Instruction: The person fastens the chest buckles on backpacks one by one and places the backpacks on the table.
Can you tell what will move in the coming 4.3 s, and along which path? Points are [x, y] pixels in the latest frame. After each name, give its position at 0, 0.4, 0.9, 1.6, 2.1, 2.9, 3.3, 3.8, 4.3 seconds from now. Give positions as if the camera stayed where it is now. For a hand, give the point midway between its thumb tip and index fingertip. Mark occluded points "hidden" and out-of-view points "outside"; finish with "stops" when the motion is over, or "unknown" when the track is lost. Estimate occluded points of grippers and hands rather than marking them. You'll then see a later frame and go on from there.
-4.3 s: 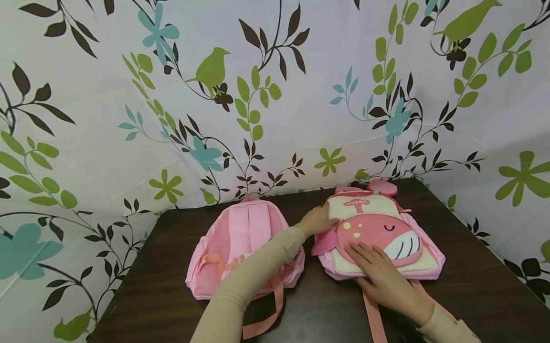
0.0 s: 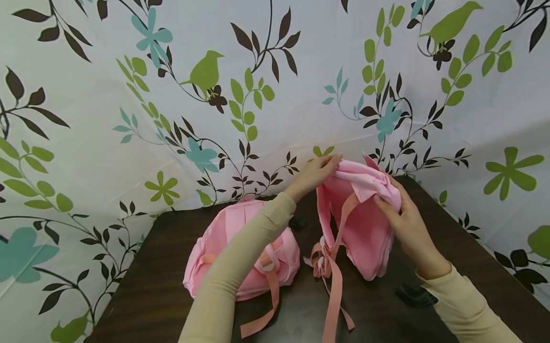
pink whale backpack: [359, 214] [362, 214] [362, 215] [359, 213] [360, 215] [358, 218] [352, 222] [351, 226] [352, 229]
left hand: [342, 156] [339, 161] [331, 166] [332, 179] [338, 190] [345, 198] [344, 207] [349, 214] [354, 222]
right hand: [381, 186] [387, 187] [388, 188] [386, 189] [392, 190] [389, 200] [388, 212] [394, 219] [401, 228]

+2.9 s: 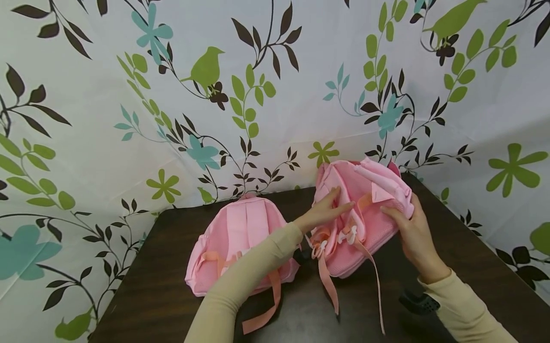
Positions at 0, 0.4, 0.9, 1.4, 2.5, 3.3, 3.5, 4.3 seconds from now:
pink whale backpack: [359, 215] [353, 219] [353, 223] [354, 226] stops
left hand: [347, 196] [346, 204] [350, 212] [356, 219] [357, 225] [330, 190] [325, 194] [336, 244]
right hand: [391, 197] [390, 209] [396, 216] [403, 226] [404, 237] [402, 202] [390, 201] [347, 248]

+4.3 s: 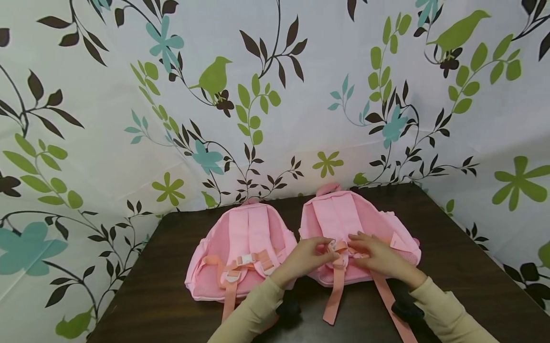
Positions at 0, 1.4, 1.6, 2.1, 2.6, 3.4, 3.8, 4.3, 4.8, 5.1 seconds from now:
left hand: [337, 252] [334, 258] [333, 257] [326, 241] [330, 216] [341, 226] [342, 228] [342, 230] stops
right hand: [349, 256] [354, 257] [356, 257] [358, 240] [358, 216] [357, 221] [355, 223] [354, 224] stops

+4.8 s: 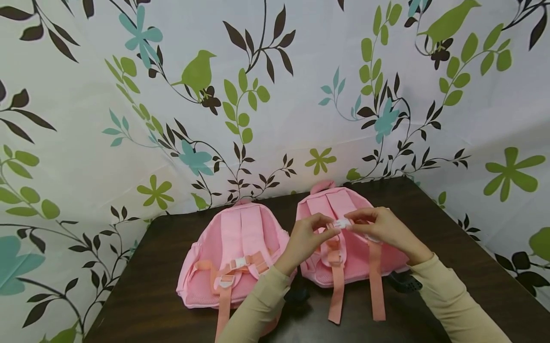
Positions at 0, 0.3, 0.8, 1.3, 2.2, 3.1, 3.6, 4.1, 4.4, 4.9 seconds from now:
left hand: [338, 230] [339, 231] [340, 233] [340, 233] [341, 234] [341, 236] [344, 237] [345, 250] [344, 254] [345, 255]
right hand: [348, 225] [348, 226] [347, 227] [347, 228] [346, 228] [344, 232] [346, 233] [347, 244] [347, 250] [346, 253]

